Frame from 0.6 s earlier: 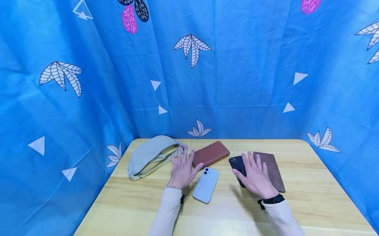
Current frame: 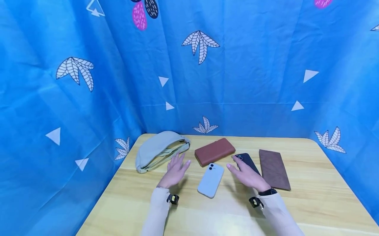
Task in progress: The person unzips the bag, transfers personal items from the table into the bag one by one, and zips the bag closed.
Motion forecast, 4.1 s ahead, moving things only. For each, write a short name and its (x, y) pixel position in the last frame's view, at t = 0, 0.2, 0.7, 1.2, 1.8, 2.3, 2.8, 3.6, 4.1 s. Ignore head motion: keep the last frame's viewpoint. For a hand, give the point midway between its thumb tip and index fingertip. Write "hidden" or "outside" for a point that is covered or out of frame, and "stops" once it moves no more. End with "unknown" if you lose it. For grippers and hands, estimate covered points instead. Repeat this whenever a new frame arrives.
light gray-green waist bag: (159, 149) (159, 149) (159, 149) (159, 149) (159, 149) (159, 149) (160, 149) (162, 158) (161, 158)
left hand: (184, 157) (172, 157) (145, 164) (132, 167) (132, 166) unknown
right hand: (228, 160) (220, 157) (203, 149) (192, 145) (190, 143) (191, 138) (182, 142) (185, 155) (188, 151)

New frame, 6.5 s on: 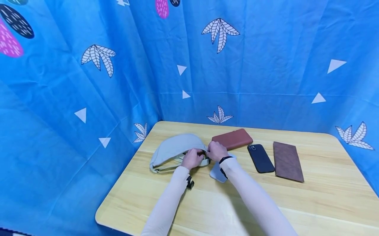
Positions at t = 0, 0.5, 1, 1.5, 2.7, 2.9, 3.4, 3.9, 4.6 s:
left hand: (202, 156) (203, 157) (199, 156) (198, 155) (187, 158) (187, 158) (187, 158) (185, 159) (183, 159)

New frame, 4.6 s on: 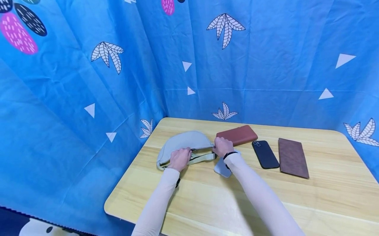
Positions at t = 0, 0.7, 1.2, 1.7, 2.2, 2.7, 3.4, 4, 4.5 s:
left hand: (188, 154) (184, 155) (182, 157) (178, 158) (173, 160) (168, 162) (164, 165) (160, 166) (156, 165)

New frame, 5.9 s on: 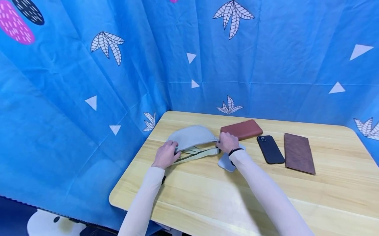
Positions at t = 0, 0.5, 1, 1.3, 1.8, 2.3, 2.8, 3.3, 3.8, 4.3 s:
left hand: (176, 150) (180, 150) (188, 151) (189, 151) (186, 149) (186, 147) (181, 140) (184, 145) (183, 144) (186, 142)
right hand: (218, 145) (216, 145) (199, 151) (195, 152) (192, 152) (193, 155) (195, 158) (193, 163) (198, 162) (199, 161)

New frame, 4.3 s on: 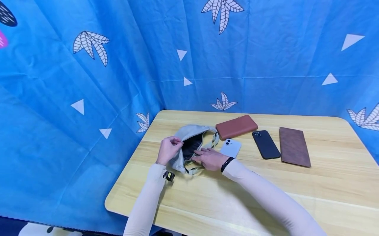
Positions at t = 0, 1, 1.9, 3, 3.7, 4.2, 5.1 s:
right hand: (194, 161) (202, 153) (256, 136) (294, 138) (297, 144) (297, 147) (296, 147)

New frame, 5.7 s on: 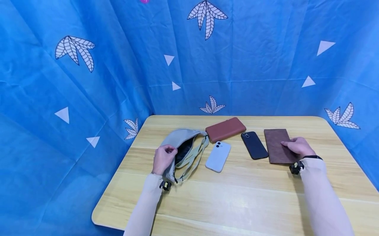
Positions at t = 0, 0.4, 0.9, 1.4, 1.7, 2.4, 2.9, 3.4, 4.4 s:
flat dark brown wallet: (280, 146) (281, 148) (282, 148) (281, 147) (279, 146) (277, 145) (274, 145) (271, 144) (263, 144)
right hand: (285, 144) (285, 146) (285, 146) (285, 145) (283, 143) (280, 142) (279, 142) (275, 141) (267, 141)

